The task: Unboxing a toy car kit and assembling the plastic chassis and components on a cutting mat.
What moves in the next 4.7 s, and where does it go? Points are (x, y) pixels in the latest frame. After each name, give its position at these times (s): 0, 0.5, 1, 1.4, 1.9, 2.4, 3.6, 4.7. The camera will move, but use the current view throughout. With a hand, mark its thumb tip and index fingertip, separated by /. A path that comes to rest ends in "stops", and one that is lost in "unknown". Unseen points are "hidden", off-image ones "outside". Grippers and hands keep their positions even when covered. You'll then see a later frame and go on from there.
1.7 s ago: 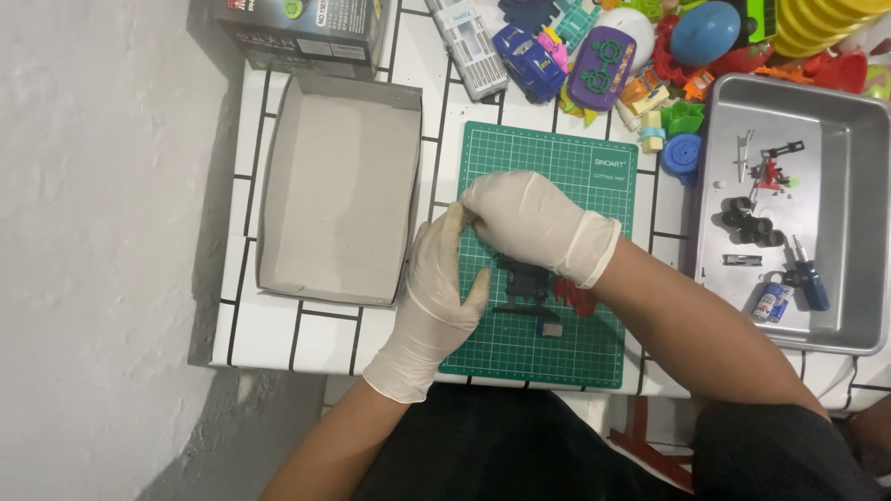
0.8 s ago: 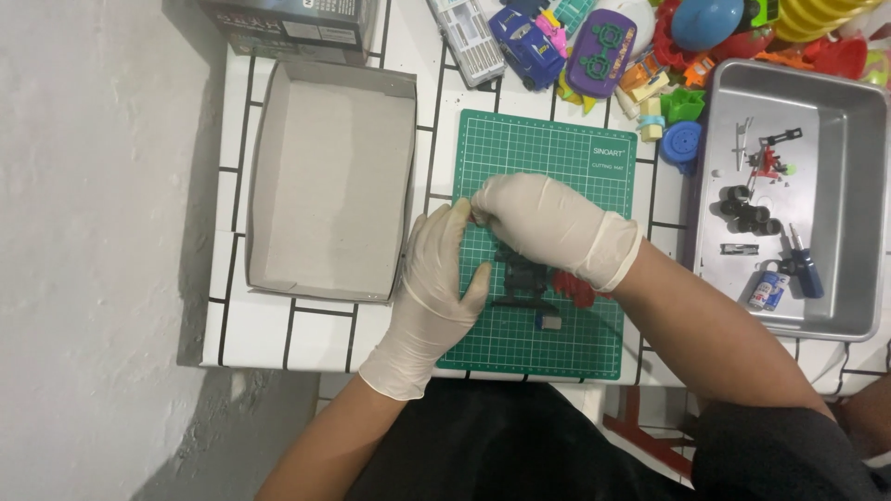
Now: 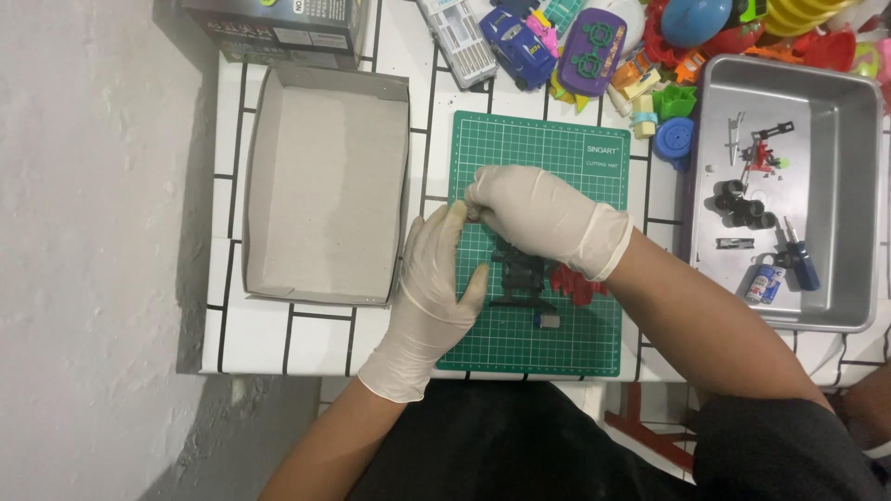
left hand: (481, 265)/(463, 206) (482, 265)/(468, 208) (479, 265)/(464, 210) (479, 264)/(464, 209) (478, 266)/(468, 211) (481, 265)/(472, 200) (473, 259)/(483, 205) (487, 266)/(500, 217)
right hand: (477, 210)/(482, 215) (487, 203)/(483, 207) (480, 203)/(477, 204) (475, 199)/(481, 199) (488, 214)/(489, 210) (485, 214)/(484, 213) (646, 276)/(630, 267) (671, 280)/(655, 280)

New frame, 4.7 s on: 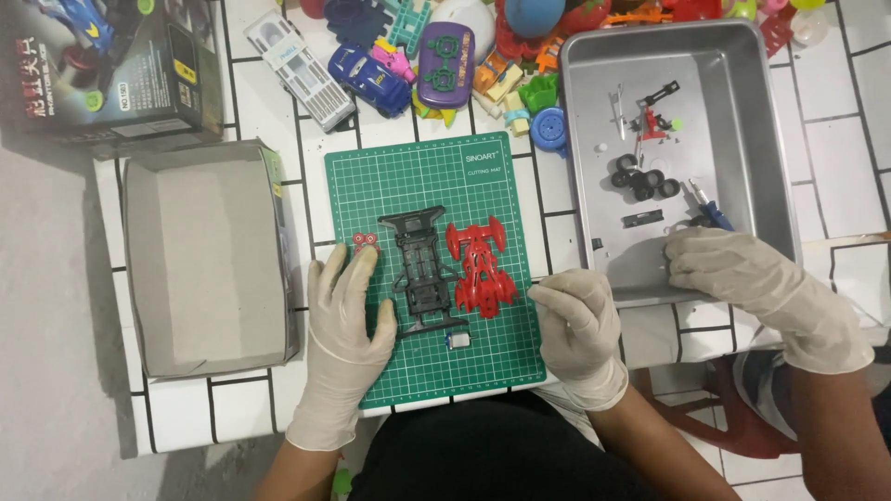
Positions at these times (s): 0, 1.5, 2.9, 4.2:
thin red plastic piece: (650, 127) (552, 220) (506, 262) (506, 262)
right hand: (551, 280)/(529, 285) (561, 221)/(565, 208) (701, 133)/(693, 105) (603, 154)/(603, 159)

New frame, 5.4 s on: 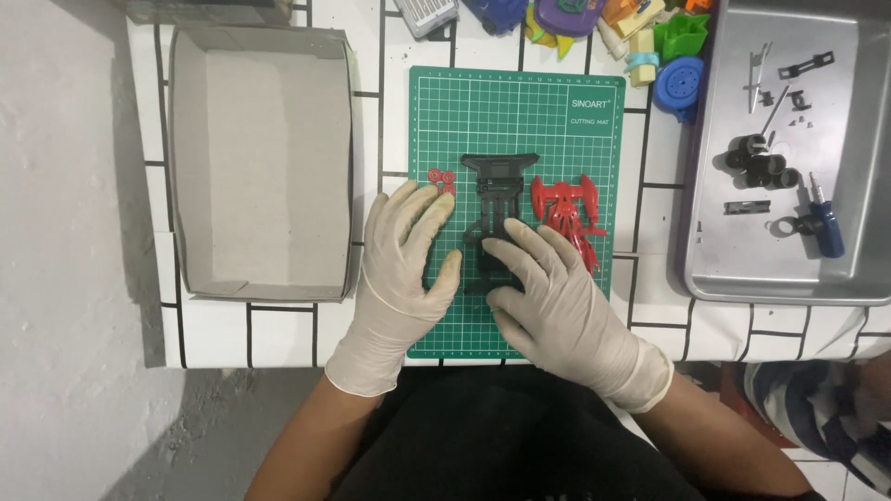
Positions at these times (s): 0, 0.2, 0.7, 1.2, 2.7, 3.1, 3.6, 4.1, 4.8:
black wheel hub: hidden hidden hidden hidden (765, 176) (802, 167) (749, 128) (610, 124) (604, 122)
left hand: (451, 245)/(449, 202) (451, 245)/(448, 203) (452, 243)/(450, 203) (452, 247)/(451, 201) (723, 146)/(729, 152) (755, 155)/(767, 134) (611, 100)/(620, 89) (594, 101)/(605, 86) (582, 98)/(593, 103)
right hand: (493, 309)/(500, 308) (496, 308)/(495, 302) (499, 315)/(508, 313) (498, 317)/(504, 311) (746, 168)/(752, 165) (794, 173)/(812, 152) (728, 143)/(747, 112) (606, 138)/(600, 116) (602, 133)/(610, 117)

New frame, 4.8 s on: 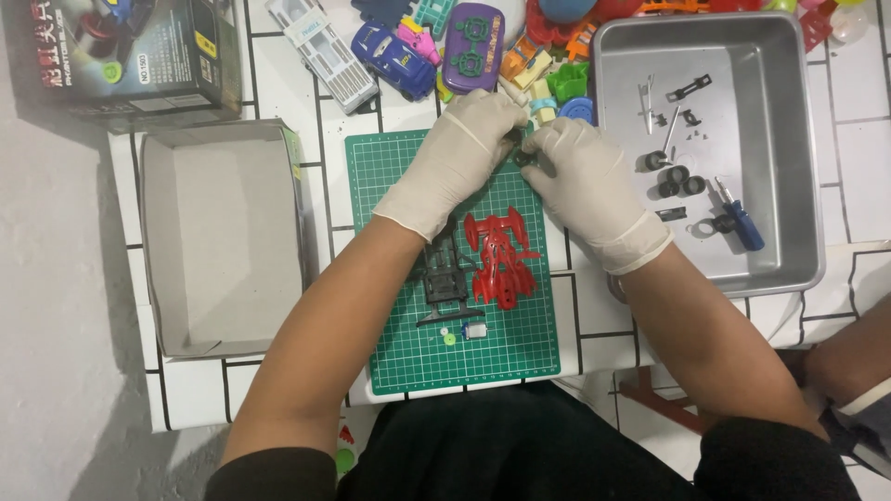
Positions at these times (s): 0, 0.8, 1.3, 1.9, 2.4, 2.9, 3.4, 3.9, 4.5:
black wheel hub: hidden hidden hidden hidden (724, 206) (667, 212) (540, 181) hidden hidden
left hand: (501, 140)/(509, 143) (529, 139)/(534, 137) (649, 174)/(645, 166) (624, 218)/(625, 221) (627, 231)/(628, 244) (573, 113)/(598, 116) (490, 143)/(494, 142) (485, 143)/(490, 142) (485, 141)/(499, 136)
right hand: (525, 166)/(529, 152) (592, 151)/(588, 148) (674, 199)/(672, 180) (677, 198)/(683, 186) (724, 211)/(738, 193) (668, 219)/(678, 189) (543, 191)/(529, 171) (508, 173)/(499, 159) (505, 174)/(504, 162)

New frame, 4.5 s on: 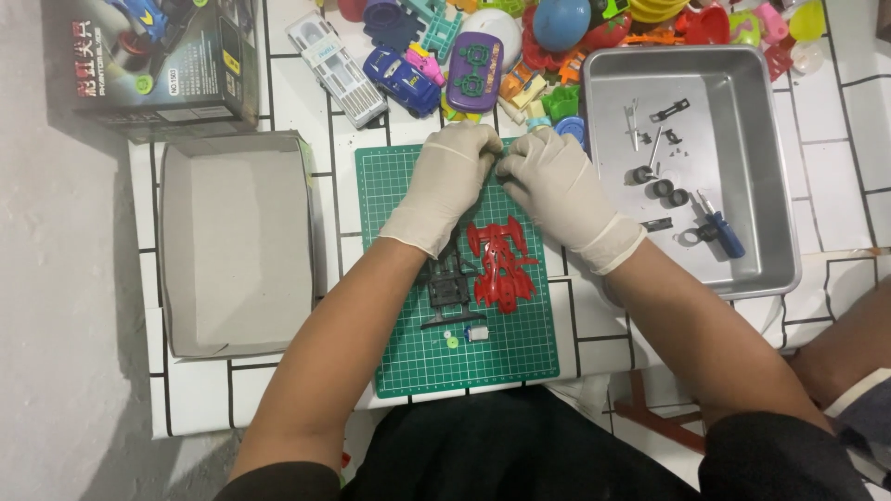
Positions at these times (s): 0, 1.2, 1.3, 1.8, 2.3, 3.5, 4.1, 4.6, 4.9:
black rubber tire: (642, 174) (642, 174) (642, 174) (642, 174) hidden (485, 150) hidden hidden hidden
black rubber tire: (679, 198) (679, 198) (679, 198) (679, 198) (686, 194) (514, 157) hidden hidden hidden
left hand: (487, 156)/(500, 151) (495, 156)/(503, 150) (496, 155)/(503, 148) (629, 170)/(621, 161) (638, 167)/(643, 172) (480, 158)/(491, 142) (480, 155)/(495, 142) (478, 157)/(492, 141) (514, 150)/(523, 133)
right hand: (506, 186)/(506, 175) (529, 176)/(526, 164) (527, 176)/(529, 164) (684, 197)/(695, 176) (685, 204)/(695, 186) (528, 185)/(518, 162) (493, 183)/(492, 164) (496, 178)/(498, 165) (545, 169)/(544, 156)

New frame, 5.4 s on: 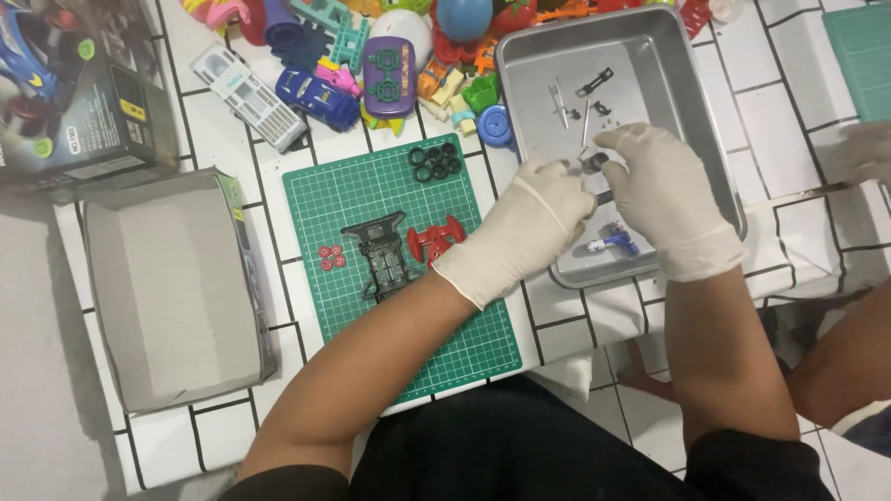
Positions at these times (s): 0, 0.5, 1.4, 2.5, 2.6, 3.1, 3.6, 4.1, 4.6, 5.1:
black rubber tire: (596, 163) (645, 157) (620, 173) hidden hidden hidden hidden hidden (399, 183) (399, 183)
left hand: (580, 220)/(574, 224) (603, 217)/(600, 221) (535, 167)/(538, 179) (393, 163)/(400, 144) (395, 165)/(403, 144) (403, 184)/(410, 151) (418, 193)/(410, 145) (417, 189)/(410, 147) (375, 202)/(355, 165) (353, 372)/(345, 339)
right hand: (608, 165)/(596, 140) (651, 167)/(641, 141) (616, 192)/(619, 158) (408, 188)/(403, 174) (413, 186)/(404, 170) (460, 180)/(440, 144) (442, 182)/(429, 144) (442, 182)/(430, 145) (592, 114)/(575, 90) (592, 122)/(588, 108)

